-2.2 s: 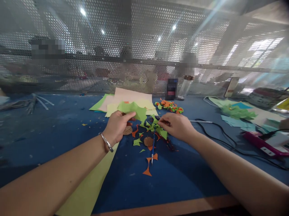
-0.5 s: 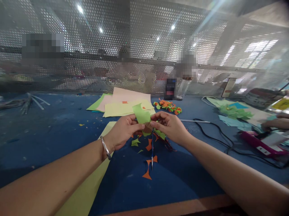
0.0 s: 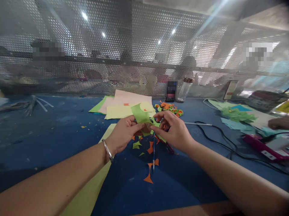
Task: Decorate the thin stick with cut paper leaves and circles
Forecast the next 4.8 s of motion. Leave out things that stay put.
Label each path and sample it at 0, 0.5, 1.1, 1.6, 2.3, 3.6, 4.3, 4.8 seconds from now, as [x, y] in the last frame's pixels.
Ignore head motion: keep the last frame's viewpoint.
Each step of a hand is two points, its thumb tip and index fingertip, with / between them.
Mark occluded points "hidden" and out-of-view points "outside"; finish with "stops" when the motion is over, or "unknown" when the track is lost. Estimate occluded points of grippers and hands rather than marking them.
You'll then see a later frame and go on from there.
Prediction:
green paper piece: [141, 115] [142, 113] [141, 115] [140, 117] [133, 112] [136, 113] [139, 117] [138, 117]
brown cardboard circle: [147, 127] [147, 127] [147, 127] [147, 128] [141, 123] [145, 120] [148, 122] [148, 122]
small dark thread snips: [170, 149] [170, 149] [170, 149] [170, 149] [168, 137] [154, 119] stops
left hand: [150, 124]/[151, 119] [148, 123]/[151, 118] [151, 125]/[150, 117] [150, 128]/[149, 122] [145, 121]/[145, 120] [147, 118]/[147, 115] [151, 122]/[152, 118] [150, 123]/[152, 118]
right hand: [153, 127]/[154, 120] [151, 132]/[149, 123] [152, 128]/[153, 120] [154, 130]/[157, 133] [165, 130]/[170, 133] [154, 119]/[158, 128] [154, 120]/[160, 131] [155, 120]/[161, 132]

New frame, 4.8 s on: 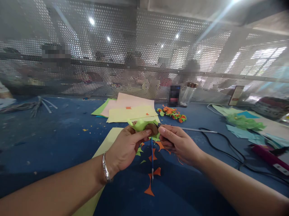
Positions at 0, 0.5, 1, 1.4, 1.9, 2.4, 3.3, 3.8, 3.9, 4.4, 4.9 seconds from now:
green paper piece: [142, 124] [143, 126] [142, 127] [142, 127] [137, 123] [140, 120] [144, 118] [147, 118] [148, 118] [144, 116] [153, 126]
brown cardboard circle: [151, 130] [152, 131] [152, 132] [151, 132] [150, 132] [149, 133] [148, 134] [149, 134] [149, 134] [144, 130] [149, 140]
small dark thread snips: [159, 128] [160, 130] [160, 130] [159, 130] [158, 130] [158, 130] [157, 132] [158, 133] [158, 134] [157, 133] [164, 131]
left hand: [154, 131]/[156, 125] [155, 133]/[157, 127] [156, 134]/[157, 128] [156, 134]/[155, 128] [154, 130]/[156, 130] [152, 132]/[152, 124] [154, 132]/[144, 118] [154, 133]/[146, 119] [154, 133]/[146, 119] [150, 129]/[142, 118] [155, 141]/[149, 125]
right hand: [159, 128]/[165, 141] [160, 128]/[167, 141] [160, 129]/[167, 142] [159, 130]/[167, 142] [158, 130]/[167, 141] [157, 131]/[167, 142] [158, 133]/[169, 143] [158, 133]/[169, 143] [158, 134]/[169, 143] [157, 133]/[168, 141] [153, 137]/[160, 139]

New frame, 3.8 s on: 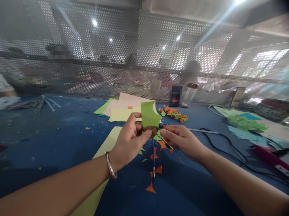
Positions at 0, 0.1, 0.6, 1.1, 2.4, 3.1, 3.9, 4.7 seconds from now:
green paper piece: [149, 116] [150, 116] [146, 114] [155, 124] [149, 113] [160, 120] [163, 122] [166, 123]
brown cardboard circle: [151, 131] [151, 132] [146, 128] [151, 138] [145, 127] [151, 135] stops
small dark thread snips: [160, 131] [160, 131] [159, 131] [167, 129] [157, 129] [161, 137] hidden hidden
left hand: [156, 130]/[148, 117] [156, 131]/[148, 117] [152, 127]/[144, 116] [157, 138]/[151, 123] [150, 125]/[149, 125] [158, 135]/[155, 135] [157, 133]/[154, 134] [159, 134]/[156, 132]
right hand: [160, 131]/[171, 141] [160, 131]/[171, 141] [160, 131]/[170, 139] [156, 135]/[162, 137] [159, 129]/[159, 144] [158, 130]/[165, 145] [159, 131]/[165, 146] [159, 130]/[167, 146]

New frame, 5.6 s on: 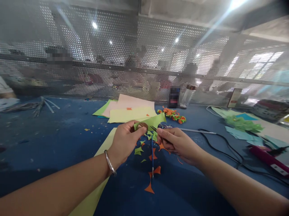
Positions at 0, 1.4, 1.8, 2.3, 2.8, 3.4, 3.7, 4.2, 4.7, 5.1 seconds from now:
green paper piece: [153, 122] [160, 125] [161, 126] [158, 128] [156, 129] [154, 132] [155, 133] [156, 135] [158, 139] [158, 140]
brown cardboard circle: [142, 128] [150, 133] [150, 132] [149, 132] [150, 132] [150, 132] [150, 133] stops
left hand: [147, 128]/[147, 129] [158, 134]/[156, 138] [157, 134]/[154, 136] [157, 135]/[156, 135] [156, 136]/[157, 134] [158, 136]/[154, 133] [157, 135]/[156, 134] stops
right hand: [156, 128]/[160, 143] [157, 130]/[164, 145] [158, 130]/[164, 144] [157, 131]/[165, 144] [157, 131]/[166, 144] [158, 131]/[167, 144] stops

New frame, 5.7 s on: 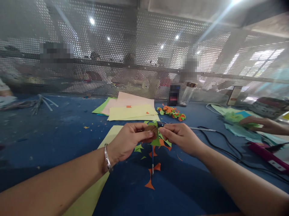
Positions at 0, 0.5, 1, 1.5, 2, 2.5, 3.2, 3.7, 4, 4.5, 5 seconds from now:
green paper piece: [156, 138] [152, 139] [150, 141] [150, 142] [149, 144] [149, 144] [149, 144] [148, 145] [146, 141] stops
brown cardboard circle: [151, 131] [151, 131] [150, 130] [151, 131] [150, 132] [150, 132] [150, 134] [150, 136] [150, 140] [148, 146] [151, 143]
small dark thread snips: hidden hidden hidden hidden hidden hidden hidden hidden [158, 132] [163, 141] [161, 146]
left hand: [158, 135]/[157, 132] [156, 134]/[156, 132] [155, 135]/[156, 132] [155, 136]/[155, 134] [153, 137]/[155, 135] [152, 139]/[155, 135] [151, 141]/[153, 140] [150, 142]/[153, 142] [153, 144]/[152, 140] [151, 150]/[148, 142] [154, 145]/[151, 142]
right hand: [159, 130]/[170, 141] [159, 130]/[170, 142] [159, 131]/[172, 141] [159, 132]/[173, 141] [159, 133]/[172, 141] [158, 133]/[173, 141] [157, 135]/[171, 142] [156, 136]/[171, 143] [157, 132]/[170, 140] [159, 143]/[169, 146] [153, 150]/[156, 143]

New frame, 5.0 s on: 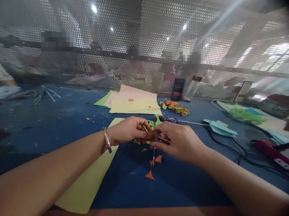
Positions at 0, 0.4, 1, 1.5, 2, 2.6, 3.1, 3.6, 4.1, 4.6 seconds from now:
brown cardboard circle: [152, 136] [152, 134] [147, 150] [145, 156] stops
brown cardboard circle: hidden hidden [131, 128] [131, 128] [131, 128] [130, 128] [149, 127] [160, 122] [165, 116] [164, 116]
small dark thread snips: [163, 138] [164, 137] [160, 149] [164, 137] [172, 144] [174, 146] stops
left hand: [156, 136]/[153, 134] [157, 125]/[152, 134] [138, 119]/[137, 123] [136, 117]/[132, 118] [128, 129]/[120, 117] [128, 132]/[131, 122] [149, 135]/[155, 125] [127, 109]/[129, 109] unknown
right hand: [154, 142]/[158, 135] [155, 141]/[155, 133] [151, 160]/[151, 149] [155, 139]/[156, 139] [160, 131]/[161, 134] [159, 133]/[159, 135] [156, 130]/[157, 129] [163, 120]/[163, 124] [168, 115]/[169, 120] [167, 115]/[167, 120]

